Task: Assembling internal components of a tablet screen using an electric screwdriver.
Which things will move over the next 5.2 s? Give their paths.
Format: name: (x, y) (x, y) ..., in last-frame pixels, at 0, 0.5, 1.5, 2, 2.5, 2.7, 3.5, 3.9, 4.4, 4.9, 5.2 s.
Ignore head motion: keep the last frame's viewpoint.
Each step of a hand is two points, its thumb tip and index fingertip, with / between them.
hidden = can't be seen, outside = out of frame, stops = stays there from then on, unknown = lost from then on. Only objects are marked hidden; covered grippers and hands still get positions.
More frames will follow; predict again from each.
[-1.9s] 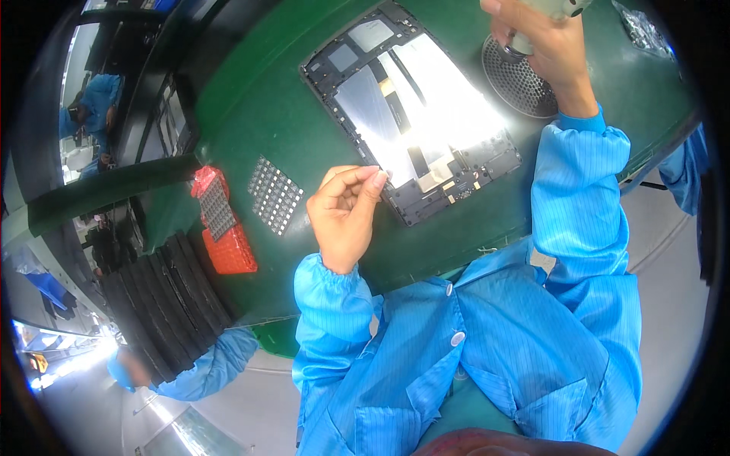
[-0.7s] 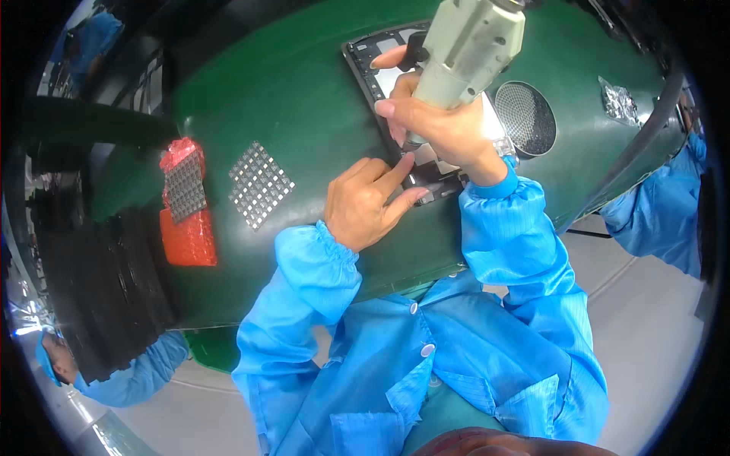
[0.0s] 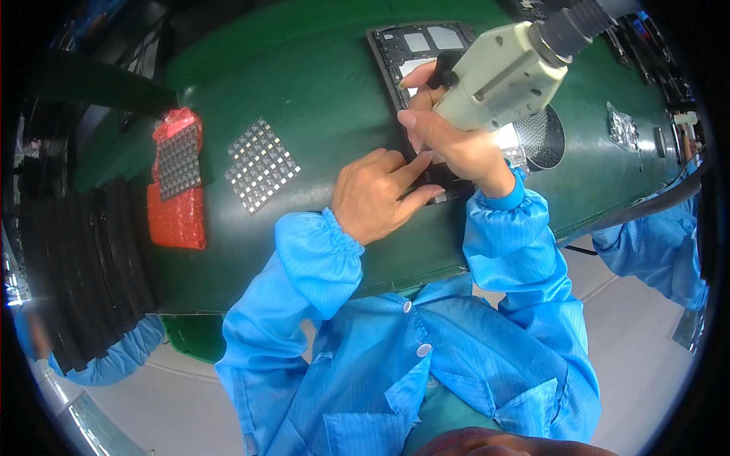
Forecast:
pale green electric screwdriver: (502, 78) (614, 86) (585, 77) (603, 92) (530, 76) (527, 81) (595, 103) (516, 91) (432, 111) (421, 93) (480, 52)
tablet screen assembly: (439, 112) (439, 112) (439, 112) (439, 112) (439, 112) (439, 112) (433, 69) outside outside stops
tablet screen assembly: hidden (501, 2) (501, 2) (501, 2) (501, 2) (501, 2) (501, 2) (501, 2) outside outside (479, 14)
left hand: (430, 192)/(421, 163) (420, 191)/(419, 157) (421, 204)/(421, 160) (432, 195)/(438, 167) (438, 198)/(439, 170) (437, 198)/(439, 172) (440, 163)/(442, 132) (291, 31)/(284, 17) (422, 14)/outside outside (361, 81)/(375, 40)
right hand: (403, 114)/(406, 78) (550, 76)/(552, 51) (534, 74)/(542, 58) (514, 86)/(517, 46) (433, 110)/(432, 70) (428, 118)/(429, 81) (518, 89)/(527, 54) (463, 110)/(468, 71) (423, 140)/(423, 94) (428, 126)/(430, 87) (474, 81)/(480, 60)

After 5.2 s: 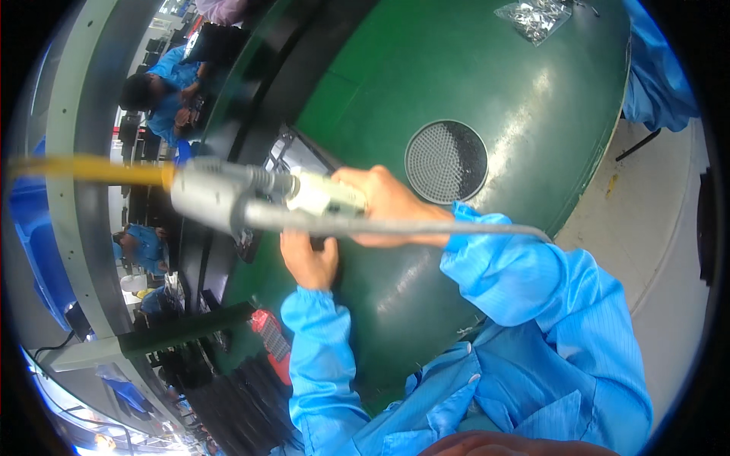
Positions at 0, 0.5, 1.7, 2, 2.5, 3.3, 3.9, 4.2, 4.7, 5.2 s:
pale green electric screwdriver: (325, 196) (356, 205) (371, 160) (370, 162) (370, 163) (377, 121) (373, 106) (367, 106) (391, 106) (391, 112)
tablet screen assembly: (299, 169) (346, 261) stops
panel of small circuit boards: (311, 325) (311, 325) (311, 325) (324, 320) (326, 318) (315, 321) stops
tiny circuit board: hidden hidden hidden hidden (311, 312) (315, 271) (353, 246) (352, 265) (351, 295) (362, 290)
left hand: (323, 240)/(302, 215) (390, 316)/(337, 300) (313, 318)/(300, 306) (311, 317)/(301, 309) (313, 317)/(304, 308) (318, 272)/(312, 277) (353, 253)/(347, 255) (354, 255)/(346, 253) (345, 298)/(337, 291) (359, 296)/(355, 289)
right hand: (341, 221)/(331, 201) (379, 267)/(339, 245) (367, 235)/(337, 197) (366, 238)/(337, 201) (365, 239)/(337, 201) (361, 202)/(338, 162) (351, 165)/(344, 139) (349, 168)/(344, 143) (359, 164)/(348, 131) unknown

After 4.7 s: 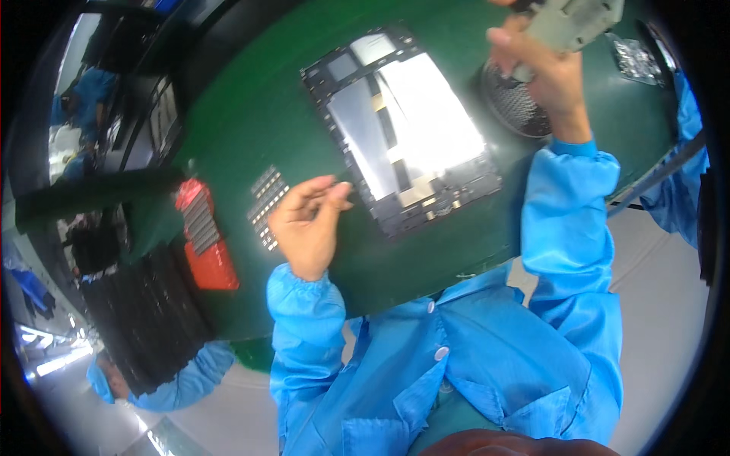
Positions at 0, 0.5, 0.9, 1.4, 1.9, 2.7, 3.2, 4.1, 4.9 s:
pale green electric screwdriver: (570, 23) (566, 25) (563, 27) (492, 21) (401, 35) (398, 38) (455, 20) (552, 5) (525, 30)
tiny circuit board: (348, 186) (365, 186) (373, 189) (380, 190) stops
left hand: (341, 188)/(332, 175) (360, 191)/(356, 181) (367, 191)/(356, 185) (428, 207)/(391, 156) (433, 203)/(398, 151) (435, 203)/(400, 151) (428, 206)/(396, 156) (422, 206)/(391, 155) (432, 203)/(422, 169)

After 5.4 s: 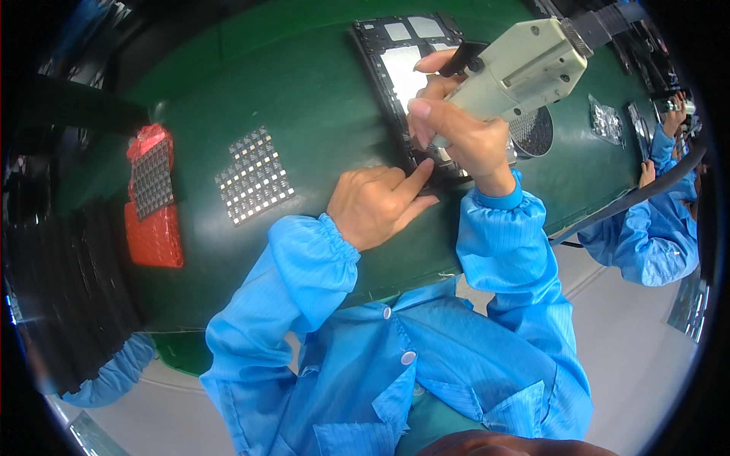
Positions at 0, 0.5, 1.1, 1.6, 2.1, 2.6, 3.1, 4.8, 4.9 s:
pale green electric screwdriver: (522, 73) (516, 90) (506, 90) (555, 81) (504, 66) (489, 67) (531, 66) hidden hidden
tablet screen assembly: (422, 100) (422, 100) (422, 100) (422, 91) outside outside stops
left hand: (427, 202)/(427, 165) (426, 203)/(423, 170) (423, 204)/(424, 170) (435, 202)/(449, 182) (311, 37)/(311, 13) (355, 19)/(337, 8) outside/(596, 409) outside/(624, 294) outside/(626, 274)
right hand: (413, 105)/(418, 64) (402, 122)/(406, 80) (398, 129)/(399, 89) (452, 93)/(460, 57) (443, 88)/(451, 54) (442, 91)/(445, 63) (450, 84)/(457, 55) (463, 82)/(467, 56) (469, 81)/(479, 52)

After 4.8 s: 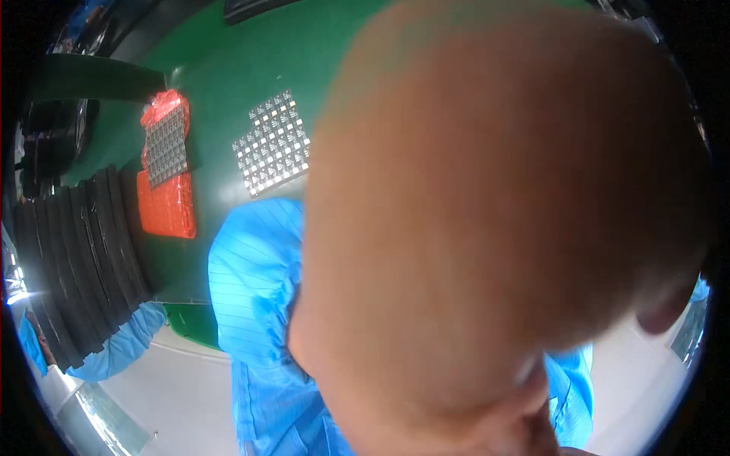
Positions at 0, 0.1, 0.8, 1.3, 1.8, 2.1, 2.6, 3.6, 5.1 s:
pale green electric screwdriver: hidden hidden hidden (582, 61) (600, 55) (583, 63) (577, 66) (564, 71) (578, 80)
left hand: outside/(657, 341) outside/(663, 318) outside/(674, 191) unknown
right hand: (502, 64)/(507, 37) (509, 64)/(520, 34) (499, 66)/(507, 35) (498, 71)/(506, 41) (504, 69)/(510, 41) (500, 68)/(506, 39) (498, 69)/(505, 40) (495, 79)/(505, 46) (493, 83)/(505, 50)

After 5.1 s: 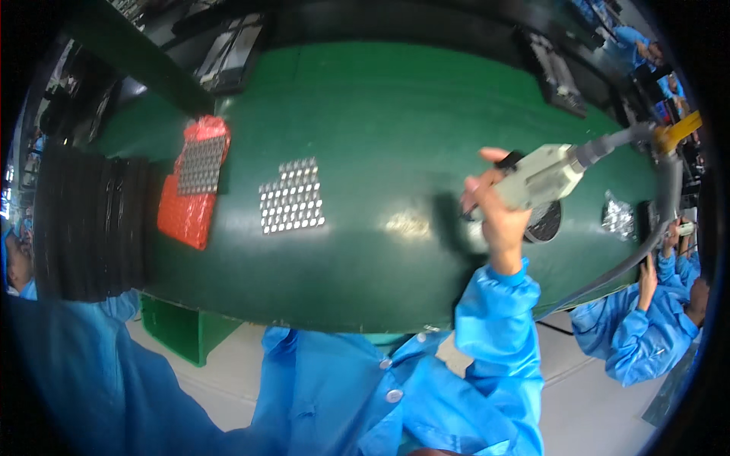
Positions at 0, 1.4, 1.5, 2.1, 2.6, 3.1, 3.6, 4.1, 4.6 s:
pale green electric screwdriver: (538, 178) (533, 175) (535, 174) (525, 170) (525, 175) (538, 180) (542, 171) (534, 179) (510, 178)
right hand: (465, 178)/(483, 150) (470, 178)/(485, 151) (470, 179)/(485, 152) (471, 177)/(486, 149) (474, 179)/(490, 153) (484, 171)/(501, 147) (478, 177)/(496, 149) (472, 181)/(488, 153) (469, 181)/(486, 155)

